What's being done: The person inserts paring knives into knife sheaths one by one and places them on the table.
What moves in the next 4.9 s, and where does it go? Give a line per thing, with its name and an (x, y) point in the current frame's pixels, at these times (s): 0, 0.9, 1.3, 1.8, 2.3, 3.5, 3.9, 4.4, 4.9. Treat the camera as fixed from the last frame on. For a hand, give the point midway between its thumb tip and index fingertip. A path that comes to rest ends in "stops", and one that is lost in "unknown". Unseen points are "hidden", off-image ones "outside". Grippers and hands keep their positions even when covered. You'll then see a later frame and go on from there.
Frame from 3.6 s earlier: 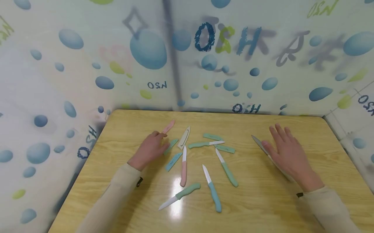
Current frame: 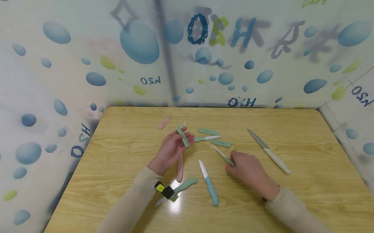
green knife sheath: (183, 137) (185, 137) (187, 136) (188, 136) (191, 138) (194, 140) (195, 141) (196, 141) (198, 142)
green-handled paring knife: (230, 161) (232, 156) (228, 156) (221, 158) (219, 157) stops
left hand: (182, 131) (183, 130) (185, 130) (185, 131) (188, 133) (192, 135) (192, 135) (194, 136) (196, 137)
right hand: (229, 165) (231, 158) (225, 159) (218, 160) (216, 161) (215, 161) stops

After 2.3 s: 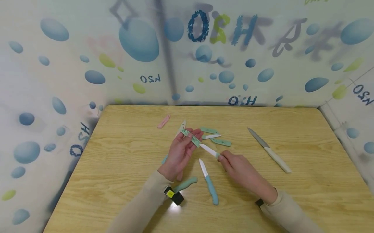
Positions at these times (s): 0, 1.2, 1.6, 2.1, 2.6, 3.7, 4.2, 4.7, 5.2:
green knife sheath: (191, 137) (195, 139) (195, 140) (197, 140) (198, 141) (201, 142) (203, 144) stops
left hand: (188, 132) (192, 134) (192, 134) (194, 135) (196, 136) (199, 138) (202, 140) (203, 138) (199, 134)

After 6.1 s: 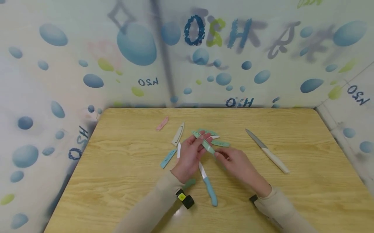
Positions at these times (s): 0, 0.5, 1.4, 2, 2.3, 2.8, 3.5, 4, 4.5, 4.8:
green knife sheath: (204, 142) (213, 141) (273, 131) stops
green-handled paring knife: (216, 155) (223, 155) (279, 143) stops
left hand: (201, 134) (201, 137) (168, 136) (164, 136) (160, 134) (160, 132) (162, 118) (162, 122) (164, 122) (160, 120)
right hand: (211, 155) (219, 156) (276, 150) (280, 146) (279, 144) (276, 139) (252, 147) (247, 148) (241, 148) (235, 149)

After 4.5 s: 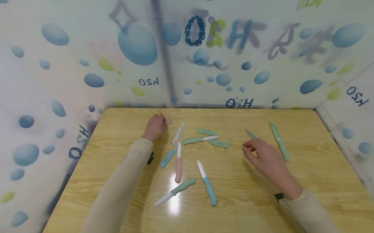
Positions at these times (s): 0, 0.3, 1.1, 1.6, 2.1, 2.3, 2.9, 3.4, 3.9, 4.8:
pink knife sheath: (167, 123) (162, 122) (153, 128) (156, 131) (156, 132) (156, 132) (159, 132) (168, 132) (176, 134) (185, 136)
pink-handled paring knife: (179, 162) (179, 162) (179, 162) (177, 161) (177, 161) (178, 162) (185, 159) (197, 158) (207, 153) (213, 155)
left hand: (164, 121) (160, 120) (152, 124) (155, 126) (156, 128) (156, 128) (158, 126) (166, 127) (172, 129) (182, 131)
right hand: (241, 148) (235, 149) (193, 159) (176, 163) (177, 165) (177, 167) (183, 163) (192, 161) (204, 157) (209, 159)

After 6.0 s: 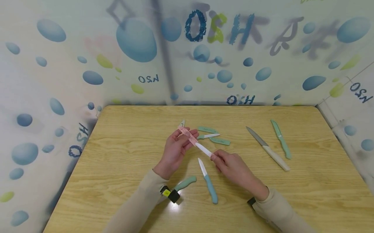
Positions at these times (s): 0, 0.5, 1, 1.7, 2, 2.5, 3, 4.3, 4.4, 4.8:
pink knife sheath: (188, 135) (190, 138) (193, 139) (196, 141) (197, 141) (200, 143) (200, 143) (243, 128) (252, 126) (272, 123)
pink-handled paring knife: (213, 157) (213, 158) (213, 157) (212, 156) (213, 156) (212, 156) (212, 156) (254, 142) (261, 140) (281, 137)
left hand: (186, 131) (190, 134) (192, 135) (195, 137) (197, 137) (199, 140) (199, 140) (174, 131) (171, 131) (164, 131)
right hand: (209, 159) (209, 161) (208, 160) (207, 158) (207, 158) (207, 158) (207, 157) (252, 143) (258, 141) (277, 138)

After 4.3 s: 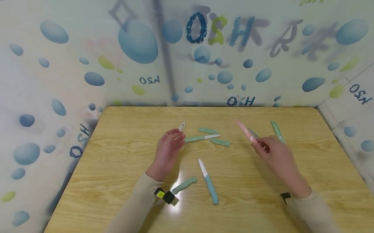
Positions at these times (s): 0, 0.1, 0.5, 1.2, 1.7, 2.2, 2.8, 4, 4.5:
pink knife sheath: (244, 129) (252, 127) (272, 124) (285, 128) stops
pink-handled paring knife: (255, 142) (262, 140) (281, 138) (292, 142) stops
left hand: (175, 132) (172, 132) (165, 131) (156, 130) (152, 128) (162, 123) (172, 123) (178, 131) (176, 127)
right hand: (252, 144) (259, 142) (277, 139) (289, 141) (291, 143) (291, 143) (294, 142) (285, 143) (284, 144)

